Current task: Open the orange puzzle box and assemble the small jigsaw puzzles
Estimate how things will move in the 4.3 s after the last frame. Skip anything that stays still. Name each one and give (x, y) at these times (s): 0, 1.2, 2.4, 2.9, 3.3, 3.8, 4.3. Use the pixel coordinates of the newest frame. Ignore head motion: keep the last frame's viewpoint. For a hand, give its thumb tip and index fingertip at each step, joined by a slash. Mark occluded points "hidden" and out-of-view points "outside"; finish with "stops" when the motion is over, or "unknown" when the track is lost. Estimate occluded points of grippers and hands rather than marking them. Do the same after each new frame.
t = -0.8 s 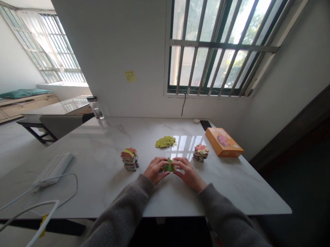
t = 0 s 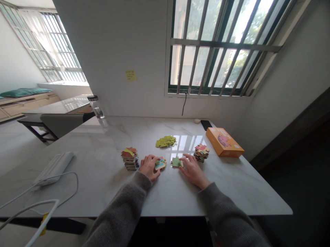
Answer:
teal, green and yellow jigsaw piece: (160, 164) (165, 170) (173, 165) (172, 168) (172, 163) (175, 160) hidden
red patterned jigsaw piece: hidden hidden (159, 164) (159, 164) (159, 164) (161, 163) (172, 168)
left hand: (158, 170)/(160, 160) (164, 176)/(168, 166) (170, 176)/(172, 167) (171, 175)/(169, 168) (167, 169)/(166, 161) (159, 170)/(159, 160) (170, 176)/(171, 166)
right hand: (181, 167)/(179, 161) (171, 175)/(168, 168) (177, 163)/(176, 157) (176, 166)/(176, 154) (175, 168)/(174, 160) (179, 164)/(178, 158) (175, 165)/(173, 158)

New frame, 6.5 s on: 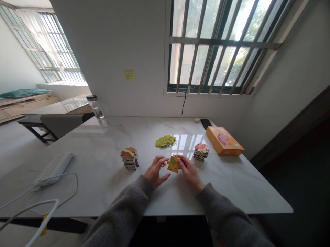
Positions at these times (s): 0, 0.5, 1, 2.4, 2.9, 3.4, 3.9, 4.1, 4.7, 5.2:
yellow jigsaw piece: (174, 164) (170, 163) (177, 156) hidden hidden hidden hidden hidden hidden hidden
red and yellow jigsaw piece: hidden hidden (161, 161) (170, 164) (177, 156) (176, 157) hidden hidden hidden hidden
orange and yellow jigsaw piece: hidden hidden hidden hidden (161, 161) (162, 161) (169, 166) (172, 167) (171, 162) (178, 155)
left hand: (169, 173)/(170, 160) (168, 171)/(169, 163) (161, 169)/(160, 154) (169, 170)/(167, 165) (158, 166)/(158, 156) (158, 166)/(161, 155) (169, 168)/(167, 159) (171, 170)/(170, 160) (168, 163)/(165, 156) (167, 166)/(170, 163)
right hand: (177, 160)/(174, 157) (173, 169)/(172, 157) (179, 161)/(179, 154) (172, 171)/(171, 162) (179, 159)/(179, 155) (179, 161)/(176, 160) (175, 164)/(173, 158) (175, 164)/(172, 160) (175, 164)/(175, 155) (183, 154)/(183, 152)

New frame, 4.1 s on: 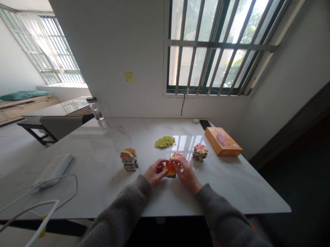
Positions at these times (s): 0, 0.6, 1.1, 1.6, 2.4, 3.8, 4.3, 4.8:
orange and yellow jigsaw piece: (171, 168) (170, 163) (177, 156) (176, 158) hidden hidden hidden hidden
short stack of jigsaw pieces with orange and yellow top: (175, 163) (175, 163) (175, 163) (175, 162) (172, 169) (169, 167) (170, 165) (167, 169)
left hand: (170, 170)/(169, 161) (167, 164)/(164, 157) (167, 167)/(169, 164) (168, 167)/(167, 162) (170, 176)/(170, 158) (168, 174)/(171, 160) (166, 172)/(169, 159) (164, 170)/(167, 161)
right hand: (174, 165)/(171, 161) (174, 165)/(174, 156) (182, 155)/(182, 153) (177, 157)/(178, 151) (173, 171)/(169, 160) (174, 175)/(170, 157) (174, 169)/(169, 158) (170, 171)/(168, 161)

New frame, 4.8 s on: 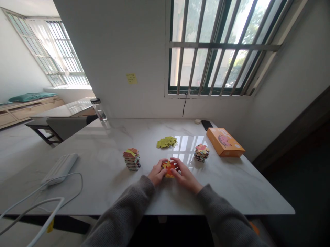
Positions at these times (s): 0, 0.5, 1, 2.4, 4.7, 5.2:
short stack of jigsaw pieces with orange and yellow top: (169, 169) (143, 185) (131, 181) (132, 177) (128, 166) (127, 167)
left hand: (166, 170)/(168, 161) (137, 182)/(141, 172) (125, 179)/(125, 171) (126, 187)/(121, 162) (123, 173)/(123, 159) (124, 173)/(124, 162)
right hand: (171, 171)/(169, 161) (169, 174)/(165, 165) (169, 176)/(163, 169) (158, 168)/(157, 162) (134, 168)/(132, 160) unknown

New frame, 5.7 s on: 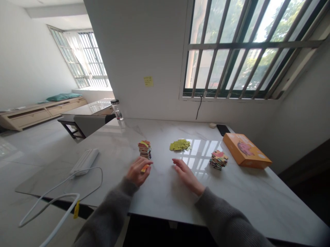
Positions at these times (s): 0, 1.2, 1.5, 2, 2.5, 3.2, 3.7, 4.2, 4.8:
bunch of colourful green-backed jigsaw pieces: (175, 146) (179, 145) (181, 158) (177, 160) (176, 160) (176, 158) (171, 156) (174, 157) (175, 156)
teal and green jigsaw piece: hidden hidden hidden hidden (178, 161) (184, 158) (185, 165) (186, 169) (186, 169)
teal and cream jigsaw piece: hidden hidden hidden hidden hidden hidden (174, 159) (180, 160) (183, 161)
left hand: (149, 167)/(153, 164) (177, 152)/(182, 143) (180, 163)/(186, 153) (180, 166)/(179, 155) (177, 160)/(177, 153) (178, 155)/(175, 149) (171, 153)/(167, 150) (179, 158)/(172, 153) (179, 158)/(172, 152)
right hand: (175, 166)/(172, 160) (190, 159)/(188, 153) (191, 160)/(187, 153) (186, 163)/(186, 164) (183, 160)/(182, 156) (188, 156)/(189, 161) (188, 163)/(186, 161) (184, 162)/(185, 160) (188, 158)/(187, 158)

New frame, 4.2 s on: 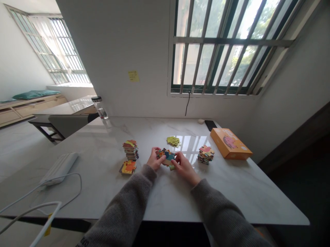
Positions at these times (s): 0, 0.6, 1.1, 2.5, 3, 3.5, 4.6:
bunch of colourful green-backed jigsaw pieces: (162, 155) (162, 155) (160, 155) (162, 156) (160, 158) (154, 156) (154, 156)
left hand: (167, 155)/(160, 151) (167, 156)/(161, 151) (164, 155)/(158, 150) (161, 152)/(158, 149) (157, 153)/(157, 149) (169, 156)/(167, 152) (172, 166)/(173, 157)
right hand: (172, 160)/(173, 158) (175, 156)/(175, 155) (177, 154)/(177, 156) (170, 164)/(170, 153) (172, 160)/(175, 150) (174, 158)/(171, 154) (178, 162)/(175, 160)

